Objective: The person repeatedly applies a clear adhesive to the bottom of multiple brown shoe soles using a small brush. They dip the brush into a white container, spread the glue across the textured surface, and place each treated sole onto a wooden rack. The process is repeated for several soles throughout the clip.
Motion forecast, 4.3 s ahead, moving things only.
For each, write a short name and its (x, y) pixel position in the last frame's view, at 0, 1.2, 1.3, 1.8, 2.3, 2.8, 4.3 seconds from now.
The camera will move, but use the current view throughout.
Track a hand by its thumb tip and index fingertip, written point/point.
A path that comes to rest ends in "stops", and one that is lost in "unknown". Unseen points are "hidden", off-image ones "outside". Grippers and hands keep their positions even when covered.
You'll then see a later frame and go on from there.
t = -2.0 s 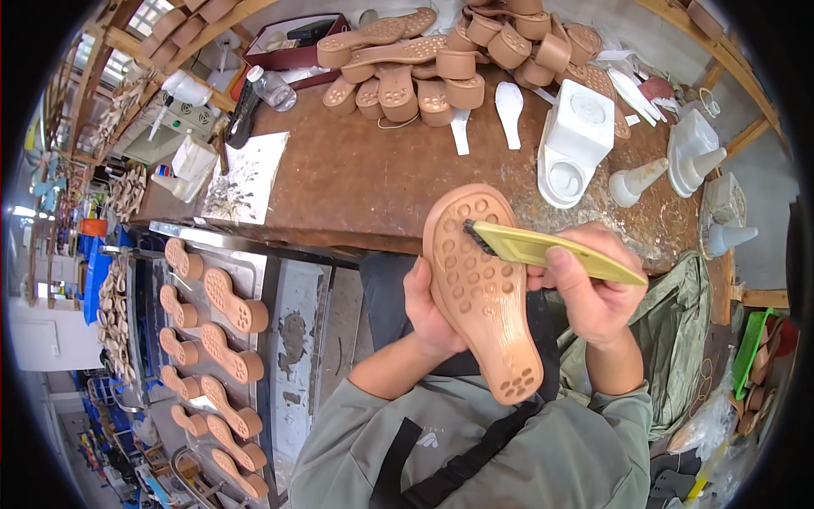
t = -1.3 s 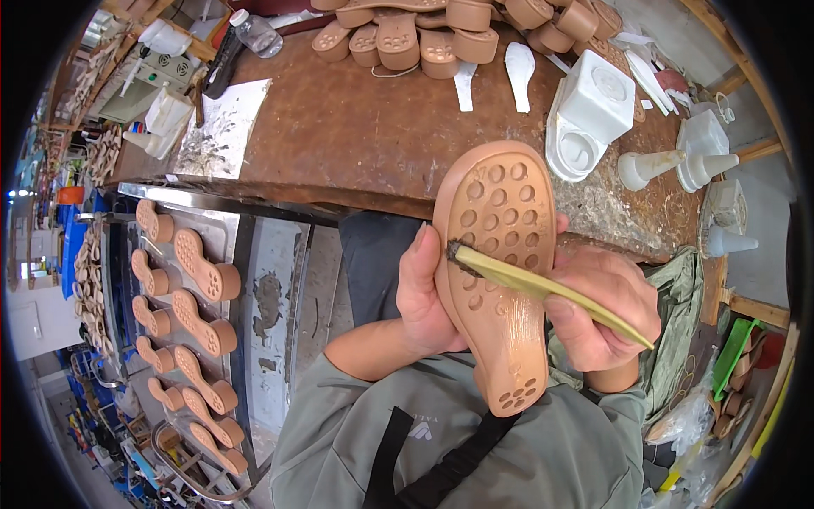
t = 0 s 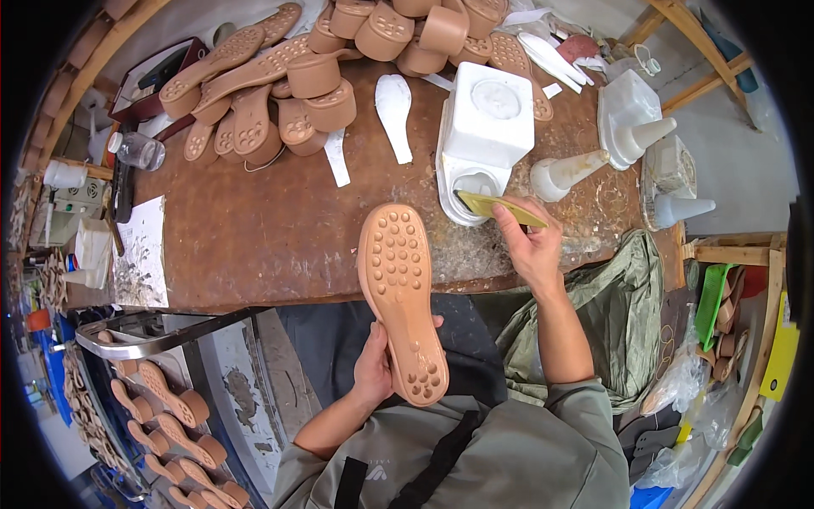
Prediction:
yellow-green glue brush: (500, 209) (479, 324) (478, 335) (477, 432) (461, 477) (457, 503) (495, 464)
brown heeled shoe sole: (403, 303) (437, 313) (438, 315) (435, 312) (415, 317) (438, 326) (453, 382)
left hand: (373, 323)/(417, 302) (369, 379)/(436, 336) (369, 382)/(436, 339) (361, 414)/(421, 358) (334, 409)/(402, 355) (353, 383)/(428, 361) (427, 393)/(464, 397)
right hand: (500, 209)/(500, 201) (484, 324)/(489, 306) (480, 337)/(485, 319) (480, 433)/(485, 420) (460, 477)/(470, 470) (460, 500)/(458, 498) (496, 468)/(483, 462)

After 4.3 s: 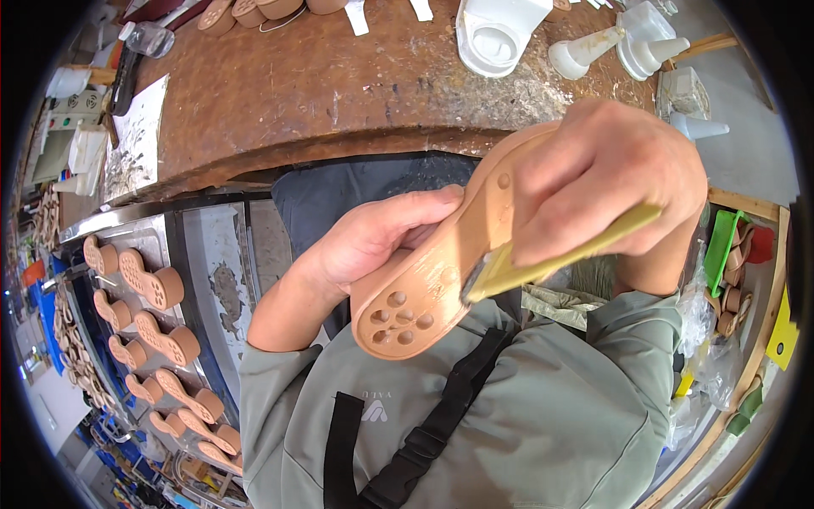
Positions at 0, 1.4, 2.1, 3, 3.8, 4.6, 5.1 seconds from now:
yellow-green glue brush: (557, 255) (531, 31) hidden outside (532, 142) (537, 63) (522, 65)
brown heeled shoe sole: (464, 248) (123, 51) hidden hidden hidden hidden hidden
brown heeled shoe sole: outside outside outside outside (330, 79) (400, 81) (403, 92)
left hand: (448, 194)/(490, 219) (128, 178)/(122, 108) unknown
right hand: (559, 259)/(538, 253) (550, 28)/(539, 34) unknown

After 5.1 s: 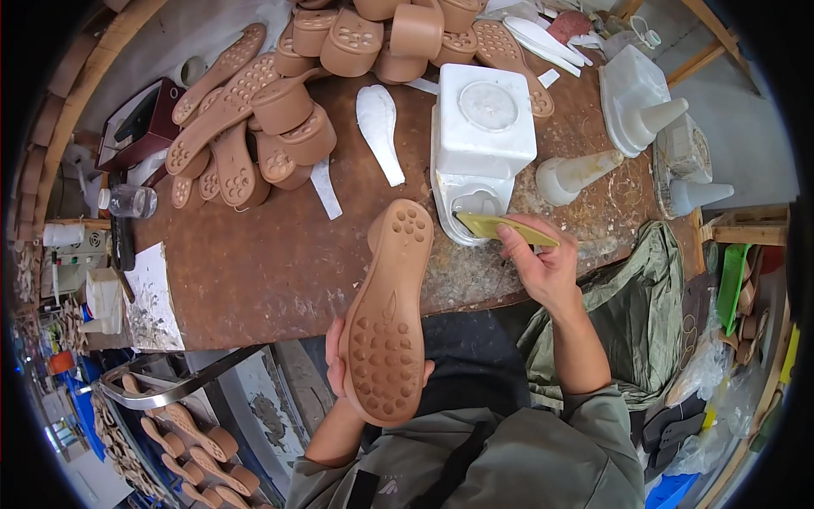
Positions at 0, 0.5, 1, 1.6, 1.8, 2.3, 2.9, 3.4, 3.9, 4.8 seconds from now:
yellow-green glue brush: (506, 229) (527, 267) (507, 364) (539, 409) (521, 434) (474, 471) (450, 508) (466, 430) (508, 230) (443, 394)
brown heeled shoe sole: (389, 313) (389, 325) (404, 400) (416, 469) (420, 465) (396, 497) (388, 486) (408, 412) (368, 296) (387, 349)
left hand: (430, 373)/(378, 317) (421, 402)/(365, 329) (312, 461)/(402, 389) (316, 504)/(404, 443) (316, 492)/(417, 430) (324, 488)/(405, 435) (317, 453)/(402, 418) (328, 415)/(386, 344) (414, 341)/(304, 312) (369, 436)/(366, 336)
right hand: (504, 232)/(504, 221) (534, 252)/(527, 246) (515, 368)/(514, 342) (549, 411)/(550, 389) (524, 434)/(532, 421) (474, 470)/(483, 464) (458, 508)/(461, 506) (474, 434)/(473, 429) (509, 230)/(508, 220) (449, 397)/(446, 378)

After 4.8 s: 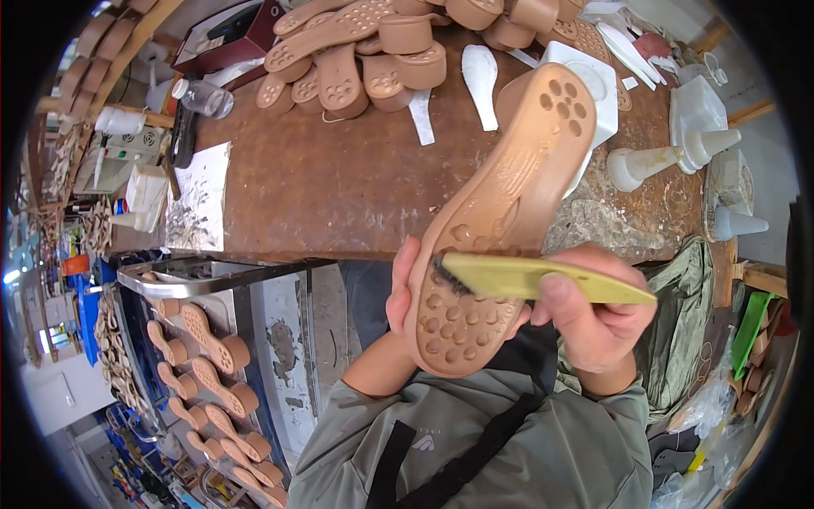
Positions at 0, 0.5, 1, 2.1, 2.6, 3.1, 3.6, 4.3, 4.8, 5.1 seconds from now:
yellow-green glue brush: (541, 280) (513, 406) (502, 463) (517, 483) (532, 471) (598, 356) (514, 371) (503, 431) (519, 369) (598, 197)
brown heeled shoe sole: (500, 223) (482, 331) (502, 375) (514, 425) (520, 415) (448, 357) (461, 386) (457, 386) (457, 355) (486, 323)
left hand: (434, 338)/(454, 236) (423, 431)/(395, 322) (522, 411)/(396, 410) (483, 469)/(496, 393) (488, 463)/(514, 383) (380, 361)/(471, 257) (361, 343)/(476, 275) (349, 351)/(500, 275) (374, 317)/(473, 261) (445, 331)/(502, 316)
right hand: (545, 285)/(547, 262) (510, 408)/(520, 395) (504, 462)/(510, 462) (528, 482)/(524, 480) (545, 470)/(538, 469) (609, 357)/(608, 339) (514, 372)/(524, 363) (507, 431)/(510, 427) (529, 361)/(524, 352) (600, 198)/(598, 190)

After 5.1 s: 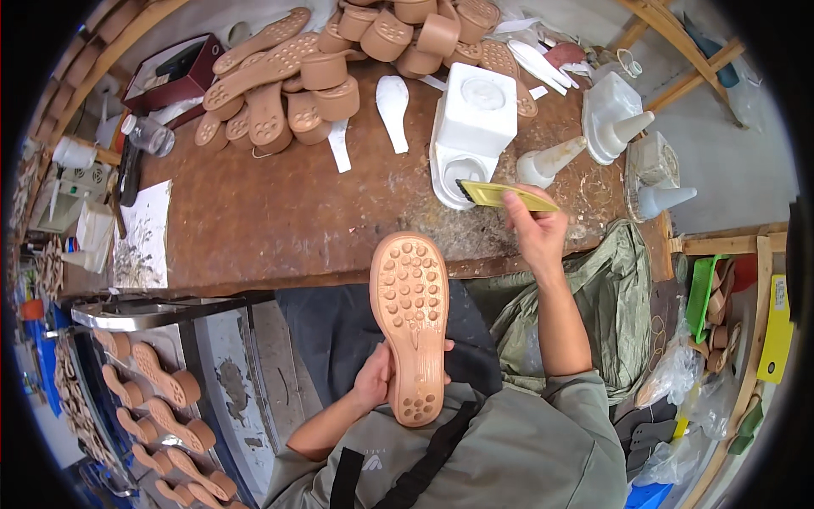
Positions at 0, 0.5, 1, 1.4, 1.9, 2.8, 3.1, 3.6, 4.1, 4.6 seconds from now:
yellow-green glue brush: (506, 197) (494, 189) (479, 243) (471, 280) (485, 362) (454, 460) (449, 470) (441, 471) (448, 459) (495, 387)
brown heeled shoe sole: (413, 328) (400, 278) (416, 272) (420, 295) (418, 310) (386, 337) (402, 346) (427, 374) (427, 390) (423, 382)
left hand: (374, 339)/(429, 321) (379, 283)/(406, 262) (384, 286)/(423, 261) (381, 330)/(435, 293) (376, 350)/(415, 302) (335, 339)/(398, 297) (359, 332)/(421, 307) (401, 342)/(453, 341) (420, 354)/(465, 353) (407, 361)/(457, 343)
right hand: (508, 197)/(506, 191) (494, 185)/(490, 185) (484, 243)/(482, 232) (471, 283)/(475, 264) (486, 362)/(490, 350) (454, 461)/(457, 454) (453, 468)/(451, 465) (450, 468)/(437, 467) (444, 453)/(439, 451) (502, 397)/(484, 382)

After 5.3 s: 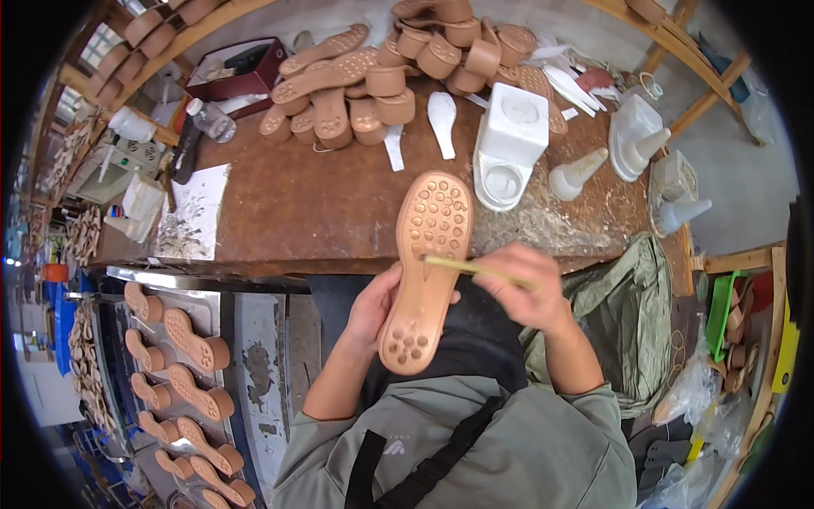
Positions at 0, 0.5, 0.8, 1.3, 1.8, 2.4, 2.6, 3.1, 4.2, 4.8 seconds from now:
yellow-green glue brush: (477, 270) (553, 211) (576, 207) (586, 198) (583, 191) (555, 180) (559, 145) (520, 212) (552, 194) (535, 193)
brown heeled shoe sole: (426, 272) (366, 274) outside outside outside hidden hidden hidden hidden hidden
brown heeled shoe sole: (324, 75) (324, 75) (324, 75) (324, 75) (322, 84) (294, 143) (342, 205) (343, 229) (338, 208) (339, 190)
left hand: (396, 262)/(442, 265) (374, 331)/(336, 272) outside outside (298, 81)/(290, 75) (291, 166)/(292, 134) (360, 220)/(342, 183) (367, 189)/(341, 145) (390, 224)/(380, 177) (380, 221)/(350, 128)
right hand: (482, 280)/(478, 262) (564, 210)/(552, 212) (586, 205)/(572, 205) (596, 198)/(584, 197) (590, 190)/(581, 186) (569, 178)/(559, 167) (568, 143)/(562, 136) (527, 233)/(523, 211) (557, 199)/(555, 186) (535, 192)/(534, 187)

